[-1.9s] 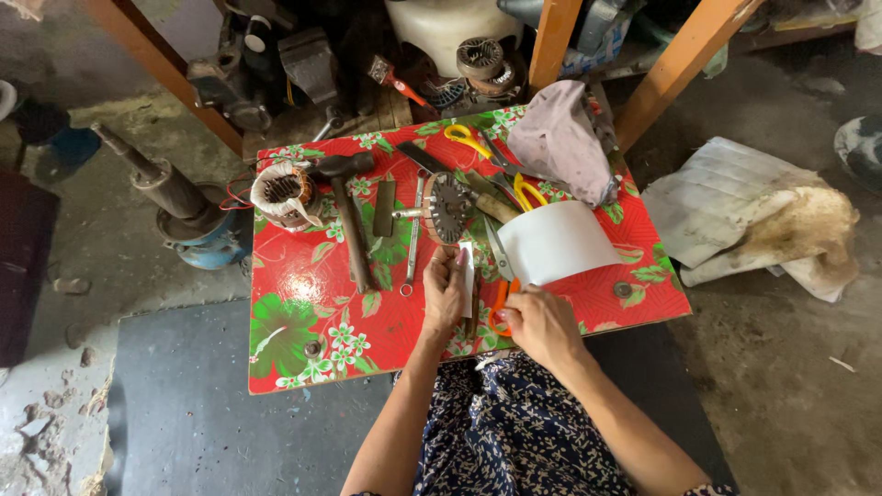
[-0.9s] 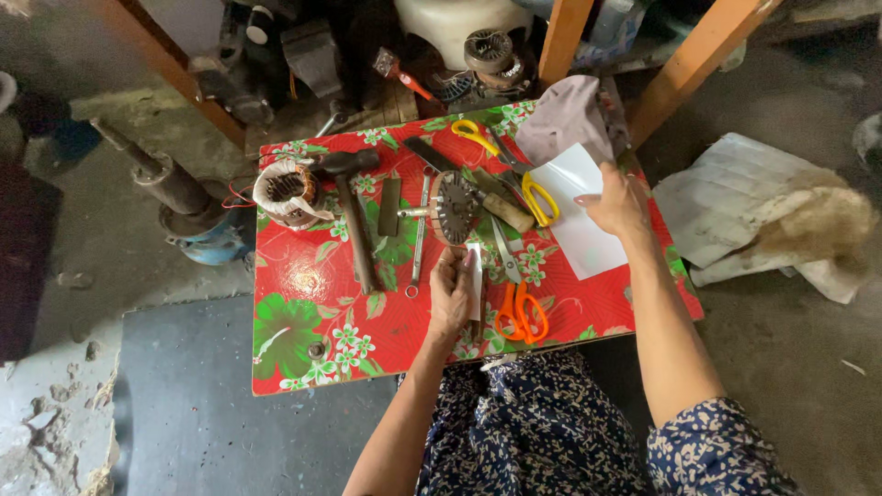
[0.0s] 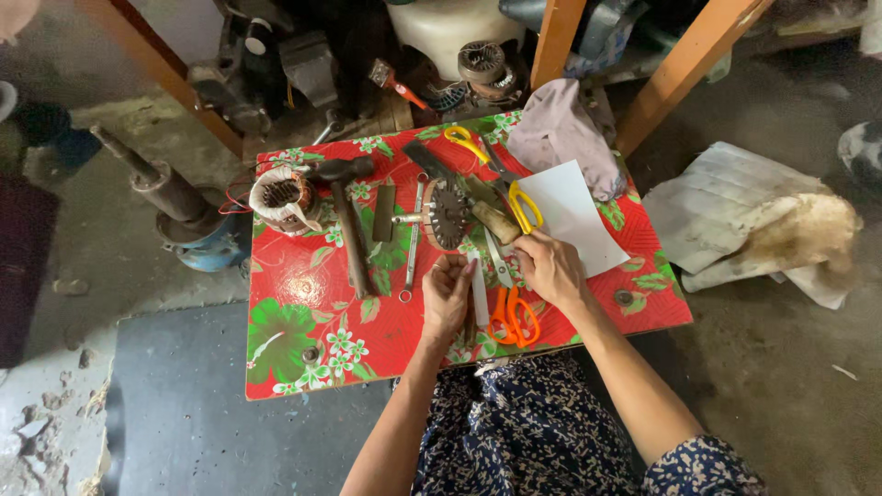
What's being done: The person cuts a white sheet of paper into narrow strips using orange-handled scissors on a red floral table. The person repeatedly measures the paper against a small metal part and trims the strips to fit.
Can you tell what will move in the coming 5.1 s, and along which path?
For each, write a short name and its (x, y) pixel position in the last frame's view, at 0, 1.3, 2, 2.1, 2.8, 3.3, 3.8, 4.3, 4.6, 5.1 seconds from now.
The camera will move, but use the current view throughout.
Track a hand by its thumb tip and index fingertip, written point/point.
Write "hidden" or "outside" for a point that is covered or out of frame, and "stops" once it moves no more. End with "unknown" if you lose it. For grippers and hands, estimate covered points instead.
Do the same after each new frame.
narrow white paper strip: (478, 289) (505, 281) (515, 272) (505, 265) (494, 262) (494, 261) (491, 264) (517, 253) stops
right hand: (519, 252)/(517, 244) (526, 268)/(527, 252) (541, 249)/(545, 244) (520, 269)/(516, 261) (499, 269)/(500, 259) (499, 268)/(502, 254) (495, 269)/(498, 260) stops

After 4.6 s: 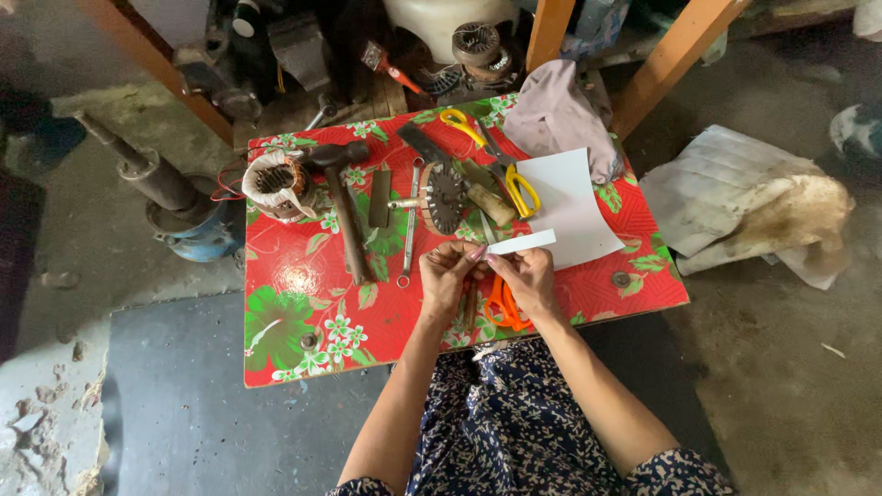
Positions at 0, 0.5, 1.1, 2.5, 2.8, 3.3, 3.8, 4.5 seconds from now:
right hand: (491, 258)/(491, 252) (493, 256)/(491, 251) (492, 255)/(490, 253) (494, 251)/(492, 256) (493, 251)/(493, 255) (492, 247)/(487, 254) (492, 249)/(491, 248) (492, 302)/(507, 282)

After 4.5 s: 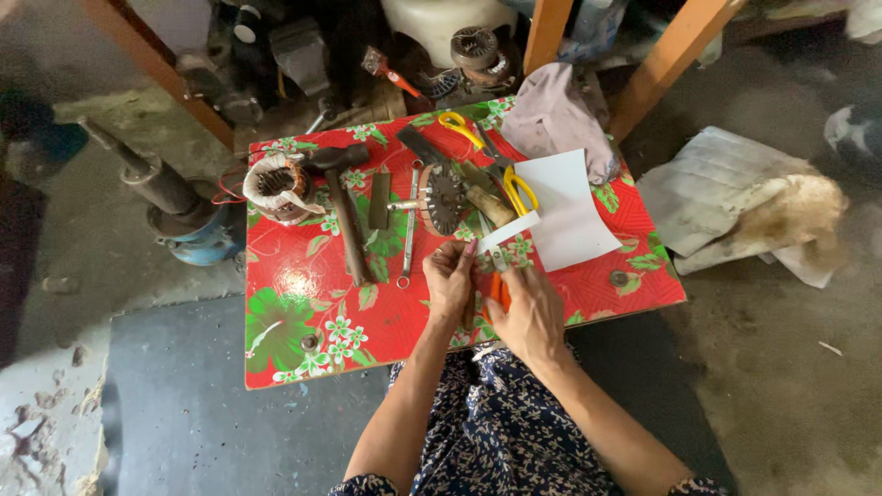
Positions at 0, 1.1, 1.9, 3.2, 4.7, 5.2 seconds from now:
orange-handled scissors: (498, 287) (533, 313) (516, 302) (520, 305) (563, 283) (563, 283)
narrow white paper strip: (509, 230) (504, 230) (507, 232) (508, 237) (499, 236) (490, 230)
right hand: (493, 300)/(507, 280) (540, 336)/(530, 327) (522, 316)/(513, 315) (524, 324)/(519, 315) (517, 243)/(518, 240) (509, 236)/(506, 229)

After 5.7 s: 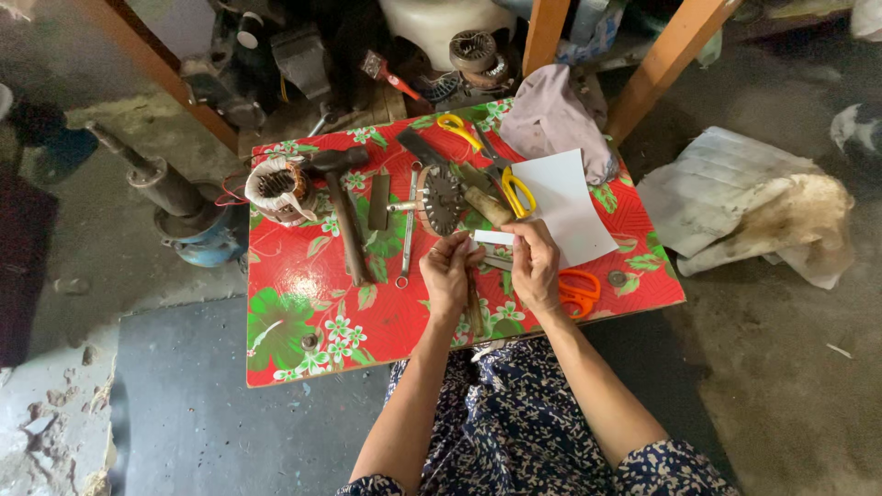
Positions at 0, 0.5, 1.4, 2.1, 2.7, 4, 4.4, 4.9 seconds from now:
left hand: (464, 244)/(468, 236) (474, 249)/(471, 233) (471, 246)/(466, 231) (477, 250)/(476, 231) (480, 246)/(485, 239) (477, 249)/(483, 250) (474, 248)/(479, 248) (472, 248)/(476, 247)
right hand: (517, 235)/(507, 228) (511, 238)/(501, 235) (500, 241)/(541, 206) (492, 251)/(513, 210) (499, 247)/(521, 209) (496, 250)/(521, 206) (564, 301)/(557, 267) (577, 320)/(556, 277)

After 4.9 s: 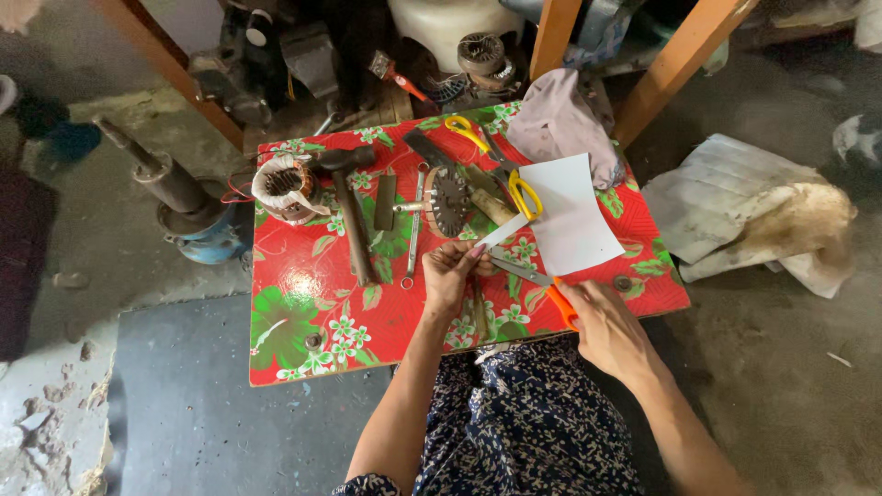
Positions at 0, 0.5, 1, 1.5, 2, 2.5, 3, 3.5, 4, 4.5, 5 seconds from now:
orange-handled scissors: (553, 292) (549, 314) (551, 307) (527, 298) (522, 294) (526, 297) (526, 298) (526, 299) (520, 298) (561, 273) (570, 283)
narrow white paper strip: (503, 231) (502, 228) (497, 224) (506, 230) (509, 231) (511, 232) (508, 234) (504, 236) (500, 252) stops
right hand: (581, 322)/(561, 278) (569, 340)/(558, 304) (563, 332)/(555, 312) (533, 317)/(524, 302) (528, 314)/(522, 304) (537, 322)/(525, 304) (544, 329)/(529, 304) (541, 329)/(529, 306) (524, 323)/(522, 308) (578, 298)/(573, 267) (527, 272)/(513, 250)

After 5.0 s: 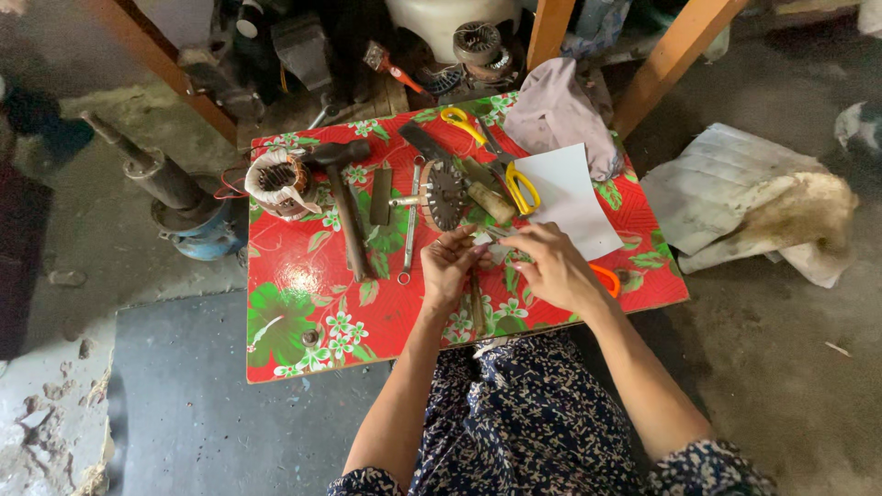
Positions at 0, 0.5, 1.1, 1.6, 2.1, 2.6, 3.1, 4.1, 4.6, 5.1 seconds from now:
orange-handled scissors: (586, 273) (586, 273) (586, 273) (555, 269) (567, 284) stops
narrow white paper strip: (500, 251) (500, 251) (500, 251) (500, 251) (498, 242) (499, 246) (507, 233) (499, 241) (501, 237) (504, 234)
left hand: (481, 246)/(477, 228) (483, 248)/(477, 236) (471, 240)/(473, 228) (470, 239)/(470, 231) (473, 239)/(474, 235) (477, 239)/(476, 242) (476, 238)/(478, 242) (480, 244)/(478, 232) (480, 242)/(483, 240) (468, 233)/(480, 237)
right hand: (527, 267)/(513, 245) (523, 255)/(497, 232) (498, 250)/(500, 227) (520, 253)/(517, 225) (523, 242)/(506, 222) (522, 246)/(506, 228) (524, 235)/(523, 229) (509, 228)/(505, 226) (493, 246)/(499, 218) (497, 242)/(507, 214)

